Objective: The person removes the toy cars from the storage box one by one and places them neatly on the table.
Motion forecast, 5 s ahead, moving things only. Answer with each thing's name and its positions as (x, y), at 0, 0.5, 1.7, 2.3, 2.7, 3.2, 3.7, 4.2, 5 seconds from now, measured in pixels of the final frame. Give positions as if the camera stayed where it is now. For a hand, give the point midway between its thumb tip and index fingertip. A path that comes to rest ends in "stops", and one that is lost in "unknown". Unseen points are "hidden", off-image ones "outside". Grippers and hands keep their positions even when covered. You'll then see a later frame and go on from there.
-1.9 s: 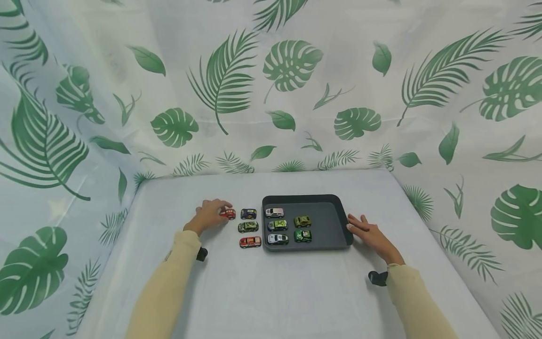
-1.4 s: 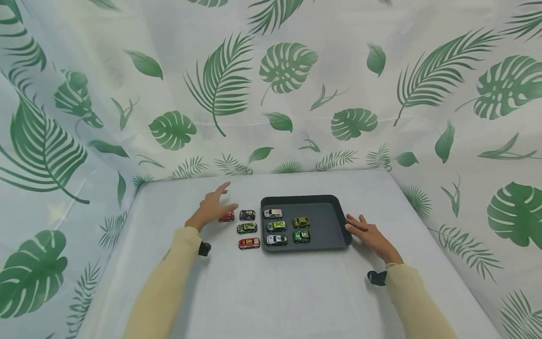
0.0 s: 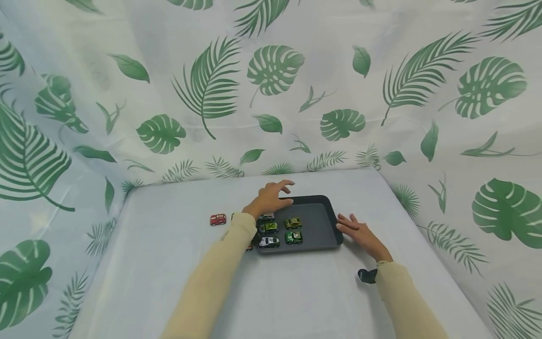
olive green toy car: (293, 223) (293, 223) (294, 222) (295, 217) (286, 206) (261, 205) (233, 212) (217, 226) (217, 232)
left hand: (302, 192) (310, 207) (305, 222) (305, 218) (297, 209) (273, 207) (244, 214) (229, 226) (229, 231)

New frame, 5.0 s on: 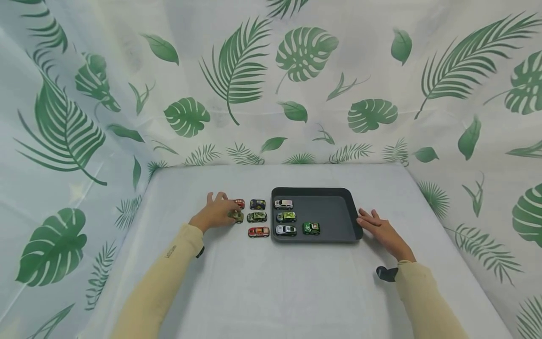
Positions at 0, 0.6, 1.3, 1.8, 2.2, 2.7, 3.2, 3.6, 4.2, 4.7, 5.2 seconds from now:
bright green toy car: (312, 228) (312, 228) (312, 228) (312, 228) (312, 228) (312, 228) (313, 228) (313, 225) (307, 210) (288, 203) (266, 203)
left hand: (248, 217) (264, 192) (319, 182) (334, 196) (335, 208) (331, 223) (327, 230) (326, 228) (320, 215) (302, 207) (279, 206)

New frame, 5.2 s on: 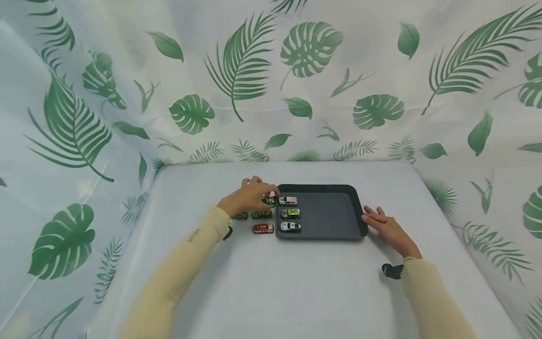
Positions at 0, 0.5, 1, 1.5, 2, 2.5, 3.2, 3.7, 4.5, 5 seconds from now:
bright green toy car: (270, 200) (246, 211) (240, 225) stops
left hand: (284, 203) (260, 213) (253, 226) (255, 228) (257, 225) (268, 191) (305, 173) (320, 176) (308, 194) (303, 200)

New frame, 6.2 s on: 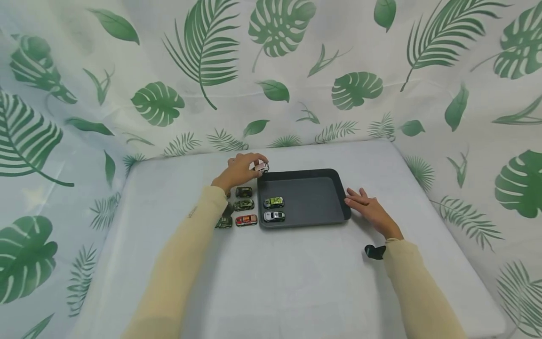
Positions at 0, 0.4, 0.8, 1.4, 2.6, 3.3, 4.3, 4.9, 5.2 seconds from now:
white toy car: (259, 168) (234, 171) (217, 175) (202, 188) (202, 195) stops
left hand: (274, 169) (249, 171) (231, 176) (214, 188) (216, 194) (233, 150) (292, 159) (297, 190) (294, 198)

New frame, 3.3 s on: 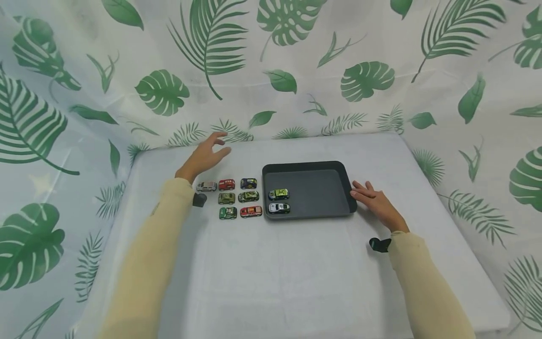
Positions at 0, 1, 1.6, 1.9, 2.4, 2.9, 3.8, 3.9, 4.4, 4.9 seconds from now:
lime yellow toy race car: (279, 194) (279, 194) (279, 194) (279, 194) (281, 193) (281, 190) (264, 168) (258, 167) (226, 171) (209, 183)
left hand: (238, 141) (299, 151) (303, 182) (299, 191) (297, 193) (297, 191) (278, 171) (273, 170) (242, 174) (223, 183)

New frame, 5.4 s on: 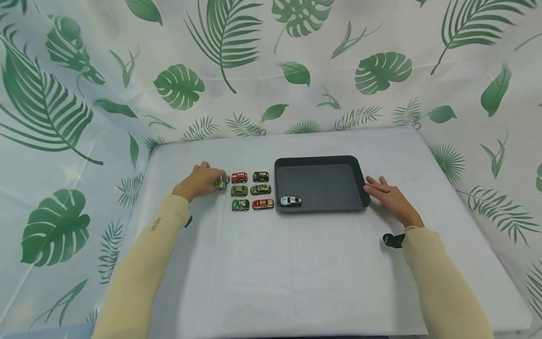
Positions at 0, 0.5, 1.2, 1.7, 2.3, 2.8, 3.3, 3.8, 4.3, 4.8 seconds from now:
left hand: (231, 186) (232, 192) (233, 192) (240, 165) (274, 144) (306, 148) (319, 171) (313, 192) (310, 202) (308, 201)

